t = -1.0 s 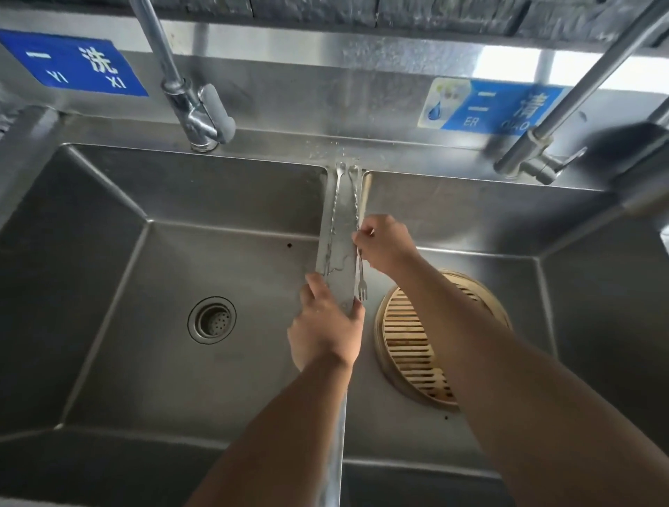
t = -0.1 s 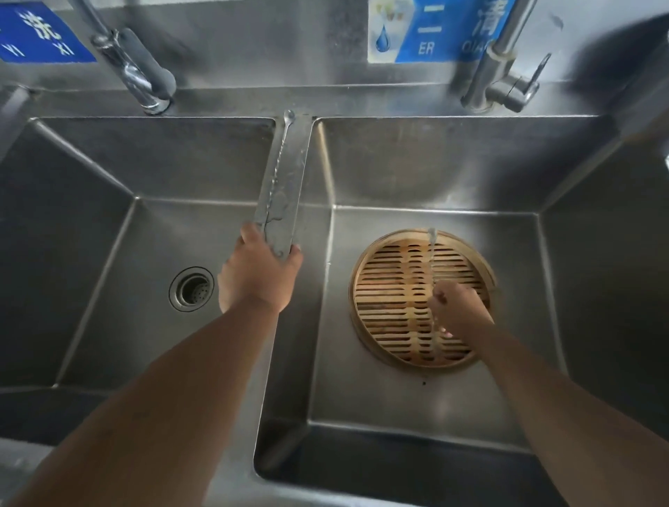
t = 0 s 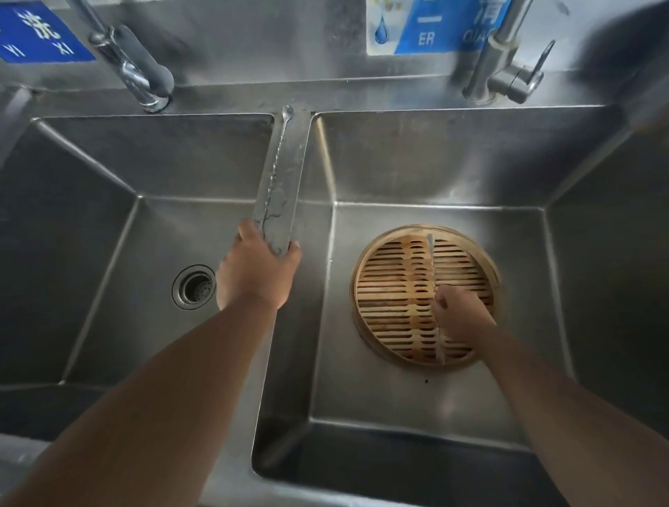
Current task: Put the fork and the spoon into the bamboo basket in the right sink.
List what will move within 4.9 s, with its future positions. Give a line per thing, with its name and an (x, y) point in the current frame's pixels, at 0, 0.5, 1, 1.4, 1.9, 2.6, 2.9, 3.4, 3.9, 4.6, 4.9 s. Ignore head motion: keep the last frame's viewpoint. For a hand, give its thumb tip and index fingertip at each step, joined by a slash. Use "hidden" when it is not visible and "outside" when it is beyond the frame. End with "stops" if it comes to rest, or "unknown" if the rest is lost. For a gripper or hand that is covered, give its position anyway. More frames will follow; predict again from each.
right hand: (435, 303)/(441, 316) (439, 305)/(443, 316) (439, 304)/(443, 313) (440, 304)/(445, 315) (439, 306)/(445, 314) (442, 302)/(443, 312) (442, 304)/(442, 312) (443, 305)/(442, 313) (445, 302)/(452, 316) (278, 172)/(284, 180) (277, 178)/(278, 178)

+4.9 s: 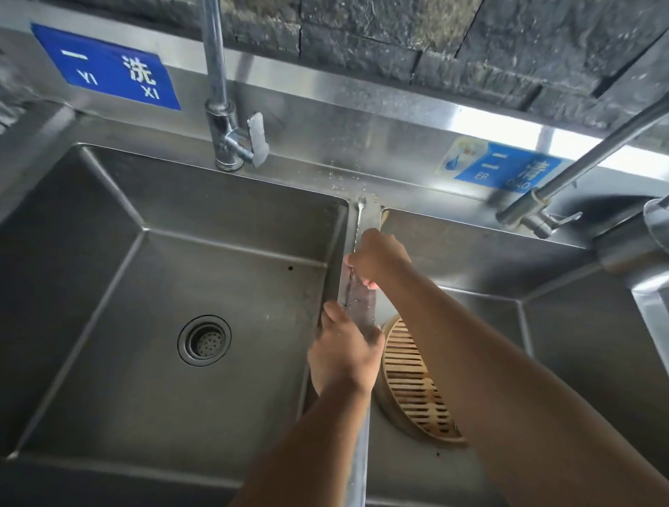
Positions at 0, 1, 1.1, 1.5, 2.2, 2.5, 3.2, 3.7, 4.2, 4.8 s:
twisted metal bar spoon with fork end: (353, 252) (437, 320) (436, 341) (428, 369) (422, 373) stops
right hand: (356, 261)/(360, 263) (442, 318)/(440, 327) (443, 339)/(442, 347) (433, 364)/(432, 371) (427, 367)/(427, 373) (423, 367)/(424, 375) stops

